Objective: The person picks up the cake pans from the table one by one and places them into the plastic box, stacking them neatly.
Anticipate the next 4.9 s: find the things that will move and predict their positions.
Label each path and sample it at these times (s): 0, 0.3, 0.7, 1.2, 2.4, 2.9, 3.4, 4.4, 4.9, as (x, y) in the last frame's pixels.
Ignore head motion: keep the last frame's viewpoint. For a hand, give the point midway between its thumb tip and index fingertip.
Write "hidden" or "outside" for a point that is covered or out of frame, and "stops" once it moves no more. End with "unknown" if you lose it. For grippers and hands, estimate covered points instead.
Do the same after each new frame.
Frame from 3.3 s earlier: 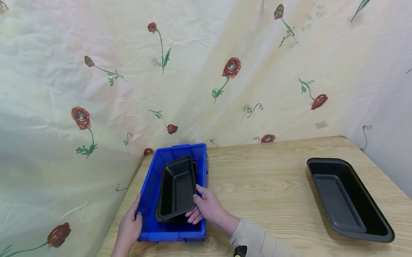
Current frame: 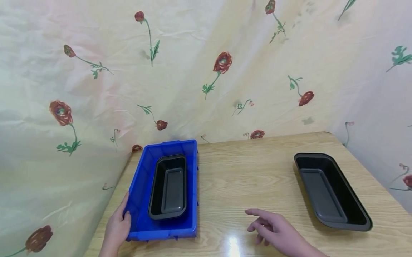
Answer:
right hand: (255, 218) (274, 219) (298, 217) (320, 216) (374, 217) (382, 216) (379, 218) (373, 213) (375, 213)

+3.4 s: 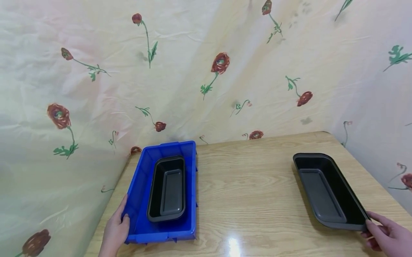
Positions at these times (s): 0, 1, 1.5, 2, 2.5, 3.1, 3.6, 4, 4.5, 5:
black rectangular cake pan: (329, 191) (329, 190) (329, 191) (328, 190) (323, 188) (314, 185) (304, 182) (295, 180) (281, 178) (265, 177)
right hand: (378, 218) (373, 212) (374, 213) (369, 210) (367, 209) (354, 203) (344, 200) (328, 193) (317, 192) (301, 188)

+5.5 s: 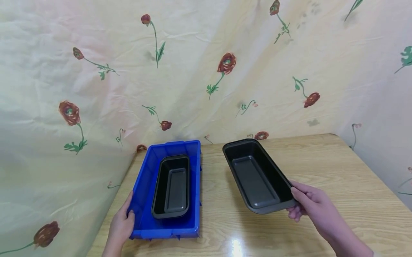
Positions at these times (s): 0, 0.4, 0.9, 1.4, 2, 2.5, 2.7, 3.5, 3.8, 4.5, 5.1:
black rectangular cake pan: (258, 176) (250, 173) (241, 172) (233, 172) (222, 173) (216, 174) (213, 174) (202, 173) (199, 173) (190, 176) (183, 176)
right hand: (293, 186) (285, 183) (276, 179) (267, 178) (255, 178) (248, 177) (244, 178) (233, 178) (229, 178) (219, 180) (210, 181)

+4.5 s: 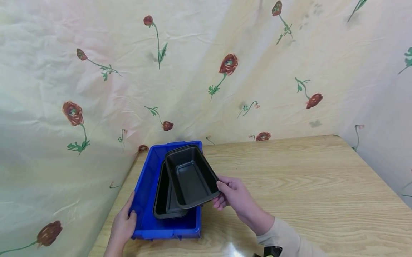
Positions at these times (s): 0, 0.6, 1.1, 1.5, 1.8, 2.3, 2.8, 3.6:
black rectangular cake pan: (192, 176) (184, 177) (181, 179) (178, 180) (176, 181) (174, 182) stops
right hand: (220, 180) (211, 181) (206, 183) (200, 185) (197, 185) (193, 188) (192, 196) unknown

